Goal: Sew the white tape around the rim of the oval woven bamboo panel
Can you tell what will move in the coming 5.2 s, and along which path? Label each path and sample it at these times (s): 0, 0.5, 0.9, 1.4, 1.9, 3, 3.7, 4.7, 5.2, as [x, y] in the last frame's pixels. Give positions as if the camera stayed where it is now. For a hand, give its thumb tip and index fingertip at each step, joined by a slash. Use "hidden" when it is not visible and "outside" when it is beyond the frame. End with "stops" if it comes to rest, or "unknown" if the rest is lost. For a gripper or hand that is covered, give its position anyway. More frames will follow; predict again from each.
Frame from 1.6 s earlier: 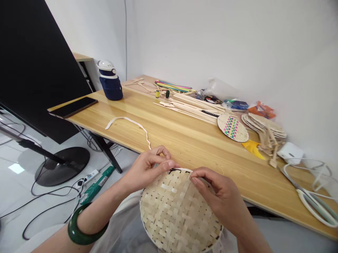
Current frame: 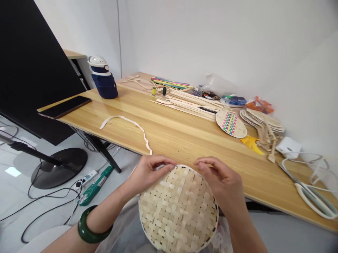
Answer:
white fabric tape: [150, 150] [150, 150] [149, 149] [147, 143] [147, 144] [150, 149] [150, 148] [149, 147] [150, 151]
needle with thin yellow thread: [194, 164] [191, 159] [190, 157] hidden hidden hidden hidden hidden hidden
left hand: [176, 167]/[178, 167] [178, 164]/[179, 167] [178, 163]/[179, 166] [176, 161]/[181, 164] [175, 160]/[180, 165] [176, 168]/[179, 167] [180, 167]/[183, 166] [177, 166]/[180, 165] [178, 170]/[179, 168]
right hand: [199, 165]/[197, 166] [195, 158]/[192, 159] [194, 157]/[192, 159] [182, 165]/[185, 168] [184, 165]/[186, 168] [183, 168]/[185, 169] [183, 168]/[186, 172] [183, 169]/[188, 172] [183, 171]/[188, 174]

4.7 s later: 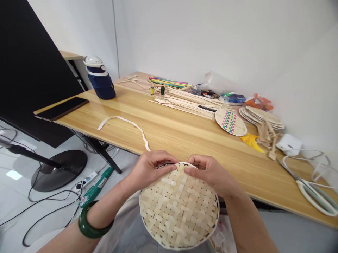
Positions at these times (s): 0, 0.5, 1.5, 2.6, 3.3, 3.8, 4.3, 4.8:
left hand: [177, 166]/[179, 165] [177, 170]/[179, 169] [180, 160]/[185, 160] [177, 163]/[185, 162] [171, 164]/[181, 166] [168, 165]/[177, 166] [165, 169]/[174, 164] [174, 166]/[175, 167]
right hand: [183, 169]/[188, 172] [183, 171]/[188, 174] [184, 169]/[189, 174] [182, 169]/[188, 174] [182, 170]/[187, 174] [181, 169]/[182, 168] [181, 169]/[181, 171] [182, 169]/[181, 171]

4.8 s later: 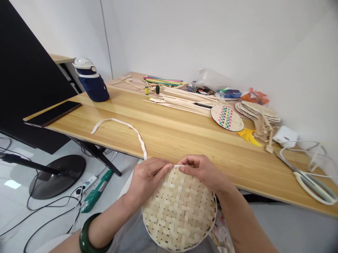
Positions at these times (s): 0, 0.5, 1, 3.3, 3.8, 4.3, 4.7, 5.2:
oval woven bamboo panel: [179, 208] [180, 208] [180, 208] [180, 207] [166, 197] [179, 212] [182, 217] [185, 220]
white fabric tape: [145, 155] [145, 155] [145, 155] [144, 152] [140, 143] [139, 152] stops
left hand: [170, 166]/[172, 167] [177, 166]/[178, 166] [180, 167]/[181, 165] [175, 164]/[174, 167] [152, 152]/[152, 156] [173, 166]/[171, 169] [178, 169]/[178, 171] [180, 172]/[180, 173]
right hand: [179, 169]/[178, 170] [180, 169]/[180, 171] [183, 168]/[186, 172] unknown

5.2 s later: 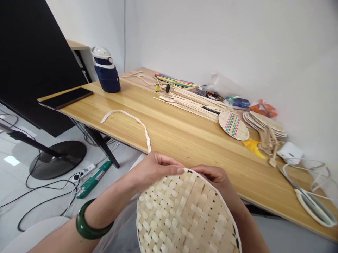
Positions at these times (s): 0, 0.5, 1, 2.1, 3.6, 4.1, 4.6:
oval woven bamboo panel: [187, 218] [189, 222] [190, 222] [189, 220] [167, 190] [159, 188] [179, 187]
white fabric tape: [149, 148] [150, 151] [151, 152] [151, 153] [146, 137] [147, 141] [141, 150]
left hand: [187, 171]/[186, 172] [189, 174]/[188, 175] [190, 173]/[188, 173] [190, 173]/[187, 174] [169, 152]/[168, 157] [157, 152]/[158, 157] [172, 186]/[179, 189]

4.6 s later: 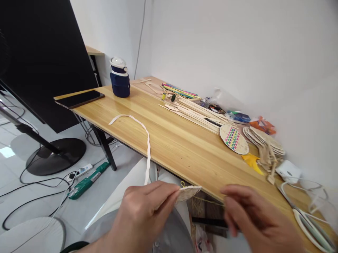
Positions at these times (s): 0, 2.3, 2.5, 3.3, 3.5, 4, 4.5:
oval woven bamboo panel: [182, 194] [149, 196] [159, 207] [170, 211] [166, 207] stops
white fabric tape: [149, 155] [140, 149] [141, 152] [142, 158] stops
needle with thin yellow thread: hidden hidden [217, 218] [191, 193] [189, 202] [171, 194] [171, 186]
left hand: [175, 193]/[182, 196] [147, 172]/[151, 176] [158, 186]/[161, 191] [164, 208]/[172, 210] [160, 201]/[168, 205] [160, 203]/[169, 205] [159, 200]/[166, 203]

